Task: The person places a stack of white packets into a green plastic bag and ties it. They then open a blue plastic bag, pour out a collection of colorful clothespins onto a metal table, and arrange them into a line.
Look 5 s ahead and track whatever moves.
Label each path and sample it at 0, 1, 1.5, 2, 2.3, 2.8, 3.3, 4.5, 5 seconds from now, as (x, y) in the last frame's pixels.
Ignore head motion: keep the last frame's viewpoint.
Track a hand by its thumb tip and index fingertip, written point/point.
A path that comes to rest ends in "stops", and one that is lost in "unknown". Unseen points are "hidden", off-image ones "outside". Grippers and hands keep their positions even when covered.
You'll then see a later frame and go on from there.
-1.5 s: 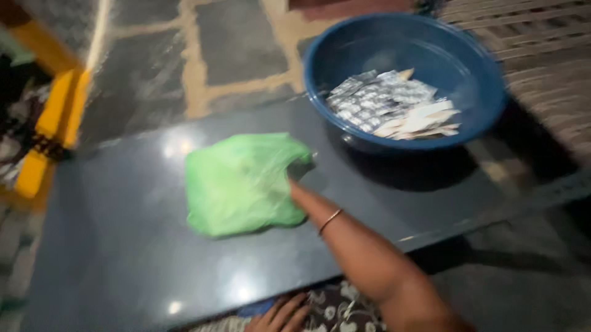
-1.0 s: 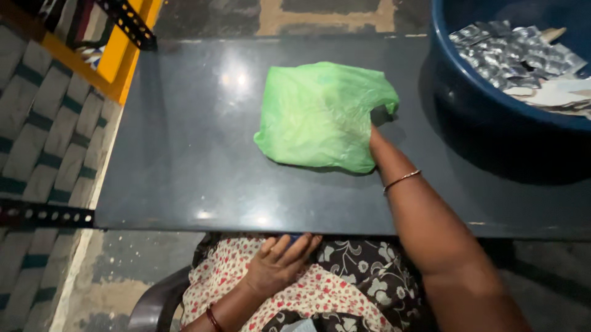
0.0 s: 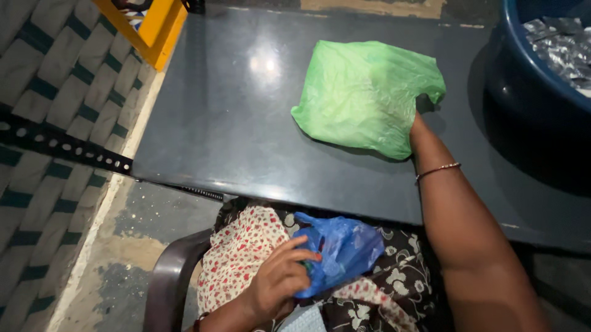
green plastic bag: (366, 98) (377, 103) (365, 89) (369, 92) (365, 89) (365, 92) (385, 89) (434, 66) (434, 66)
blue plastic bag: (340, 251) (277, 74) (278, 72) (278, 72) (278, 72) (278, 72) (278, 72) (309, 82) (309, 85)
left hand: (304, 282)/(307, 282) (327, 91)/(309, 50) (355, 129)/(361, 90) (346, 120)/(357, 95) (352, 122)/(357, 100) (356, 135)/(362, 104) (353, 114)/(358, 84) (283, 85)/(295, 79) (257, 78)/(234, 61)
right hand: (375, 68)/(360, 60) (390, 86)/(374, 82) (380, 93)/(369, 89) (430, 80)/(428, 91) (404, 75)/(424, 48) (400, 82)/(413, 55) (419, 77)/(432, 62) (322, 134)/(335, 63) (344, 124)/(351, 70)

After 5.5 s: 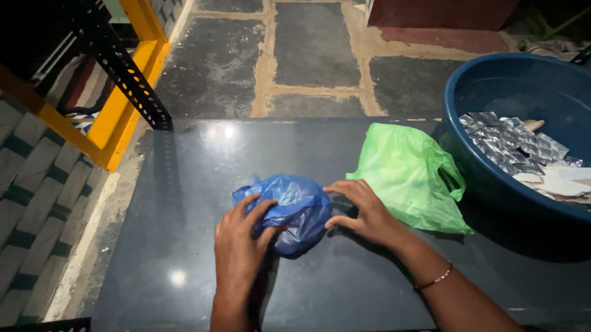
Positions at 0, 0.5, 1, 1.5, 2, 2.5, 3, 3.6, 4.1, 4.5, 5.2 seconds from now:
green plastic bag: (408, 177) (408, 177) (408, 177) (408, 177) (408, 177) (408, 177) (399, 154) (403, 153) (398, 160) stops
blue plastic bag: (288, 212) (284, 211) (292, 210) (323, 160) (418, 163) (377, 228) (377, 224) (385, 245) (358, 255) (358, 255) (374, 251)
light blue clothespin: hidden hidden hidden hidden (313, 220) (313, 220) (313, 220) (313, 220) (313, 220) (305, 230) (338, 198)
navy clothespin: hidden hidden hidden hidden (320, 185) (320, 185) (320, 185) (320, 185) (314, 194) (307, 188) (322, 182)
left hand: (282, 228)/(272, 199) (278, 215)/(281, 201) (247, 214)/(240, 203) (231, 201)/(223, 182) (243, 198)/(239, 180) (383, 279)/(379, 229) (359, 261)/(355, 240) (407, 315)/(405, 265) (269, 228)/(268, 223) (236, 218)/(235, 216) (261, 227)/(260, 217)
right hand: (326, 228)/(326, 190) (330, 201)/(326, 192) (355, 170)/(349, 165) (410, 112)/(404, 116) (479, 117)/(461, 114) (393, 213)/(387, 195) (382, 169)/(400, 141) (358, 182)/(360, 164) (331, 197)/(323, 190) (309, 223)/(304, 200) (346, 278)/(336, 248)

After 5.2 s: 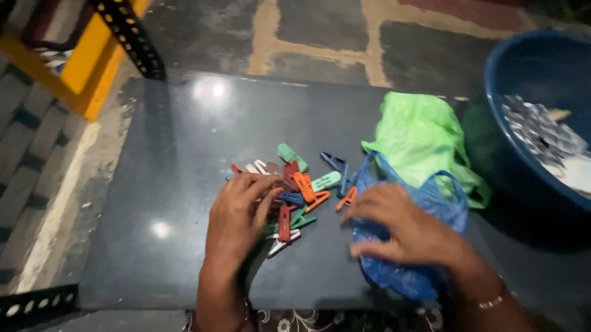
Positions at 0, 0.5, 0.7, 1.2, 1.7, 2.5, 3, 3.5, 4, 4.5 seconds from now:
green plastic bag: (420, 143) (420, 143) (420, 143) (420, 143) (420, 143) (419, 131) (460, 146) (469, 190) (469, 182) (465, 194)
blue plastic bag: (411, 231) (472, 218) (471, 200) (491, 205) (562, 253) (530, 241) (489, 217) (504, 260) (495, 251) (495, 251)
dark green clothespin: (302, 219) (302, 219) (302, 219) (302, 219) (302, 219) (302, 219) (302, 219) (302, 219) (302, 219) (313, 198)
orange clothespin: (347, 198) (347, 198) (347, 198) (347, 198) (347, 198) (347, 198) (347, 198) (347, 198) (347, 198) (368, 193)
whitish pink clothespin: (257, 168) (257, 168) (257, 168) (257, 168) (257, 168) (257, 168) (257, 168) (257, 168) (257, 168) (275, 153)
red clothespin: (237, 171) (249, 159) stops
left hand: (279, 191)/(278, 180) (296, 191)/(294, 173) (296, 191)/(294, 172) (294, 194)/(296, 173) (299, 193)/(300, 172) (418, 176)/(435, 159) (427, 179)/(454, 159) (463, 234)/(479, 229) (461, 245)/(486, 223) (322, 214)/(314, 167)
right hand: (360, 253)/(352, 222) (476, 222)/(481, 193) (465, 206)/(468, 185) (490, 200)/(487, 188) (491, 234)/(520, 204) (462, 243)/(451, 222) (420, 211)/(418, 196) (497, 272)/(508, 243) (507, 239)/(501, 217) (363, 201)/(356, 166)

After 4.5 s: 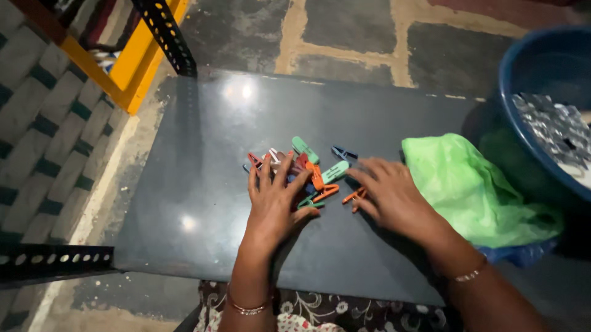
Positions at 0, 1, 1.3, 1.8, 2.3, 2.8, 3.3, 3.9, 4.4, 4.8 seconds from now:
dark green clothespin: (310, 200) (305, 201) (305, 201) (305, 201) (305, 201) (309, 206) (308, 207) (304, 215) (305, 213) (304, 194)
orange clothespin: (325, 193) (325, 193) (325, 193) (325, 193) (323, 202) (325, 199) (321, 201) (318, 211) (320, 208) (325, 192)
orange clothespin: (316, 175) (316, 175) (308, 177) (303, 179) (310, 181) stops
orange clothespin: (355, 196) (401, 198) (414, 199) stops
mint green clothespin: (335, 172) (335, 172) (320, 157) (331, 155) stops
dark red clothespin: (286, 208) (286, 208) (275, 188) (276, 187) (286, 193) (241, 198) stops
mauve clothespin: (269, 188) (256, 191) (261, 184) (244, 187) (228, 190) stops
whitish pink clothespin: (275, 156) (254, 169) (246, 160) (250, 162) stops
red clothespin: (255, 161) (245, 167) (239, 166) (243, 153) (243, 160) stops
left hand: (317, 216)/(310, 170) (246, 177)/(239, 162) (277, 198)/(259, 165) (259, 190)/(258, 160) (278, 202)/(284, 182) (305, 214)/(300, 194) (303, 216)/(301, 197) (304, 228)/(299, 199) (304, 223)/(298, 203) (305, 206)/(300, 179)
right hand: (358, 205)/(351, 170) (368, 187)/(366, 163) (329, 185)/(327, 162) (320, 189)/(322, 175) (324, 197)/(325, 175) (326, 214)/(328, 180) (328, 213)/(329, 195) (324, 228)/(326, 205) (325, 220)/(327, 202) (327, 205)/(329, 186)

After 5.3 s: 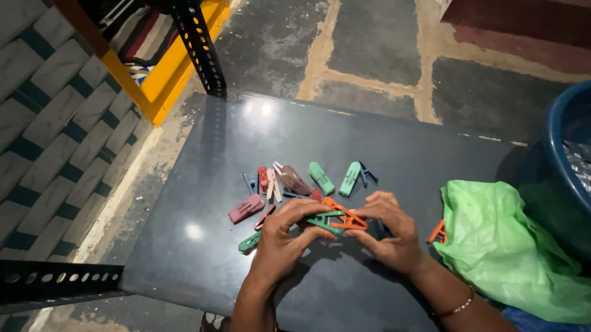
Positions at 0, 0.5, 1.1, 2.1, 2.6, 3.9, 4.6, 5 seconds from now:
dark green clothespin: (326, 221) (322, 216) (331, 221) (313, 205) (325, 219) (319, 210) (327, 215) (326, 216)
orange clothespin: (349, 221) (353, 217) (354, 216) (350, 218) (353, 215) stops
left hand: (327, 233)/(328, 208) (324, 226)/(324, 202) (326, 229)/(328, 206) (319, 216)/(309, 186) (328, 230)/(328, 206) (310, 214)/(313, 193) (314, 221)/(321, 200) (312, 220)/(320, 200)
right hand: (350, 234)/(356, 213) (355, 231)/(362, 212) (354, 229)/(362, 211) (353, 229)/(358, 211) (357, 225)/(356, 211) (354, 222)/(353, 187) (354, 224)/(352, 195) (353, 226)/(352, 196)

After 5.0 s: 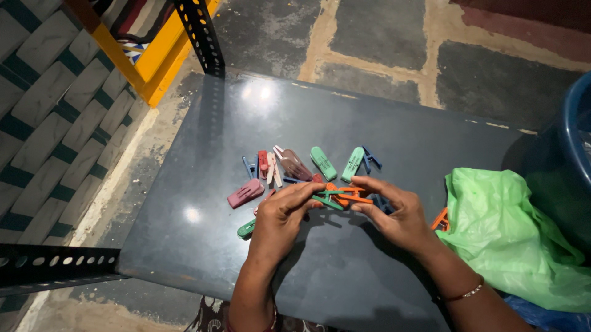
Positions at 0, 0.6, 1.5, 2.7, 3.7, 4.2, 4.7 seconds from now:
dark green clothespin: (327, 198) (325, 199) (327, 199) hidden (326, 212) (331, 206) (330, 216)
orange clothespin: (354, 195) (357, 195) (356, 195) (348, 207) (349, 201) (356, 196) (353, 204)
left hand: (313, 203)/(321, 182) (308, 202)/(319, 184) (309, 200)/(321, 184) (338, 220)/(336, 194) (337, 227)/(333, 191) (342, 230)/(336, 182) (327, 220)/(332, 195)

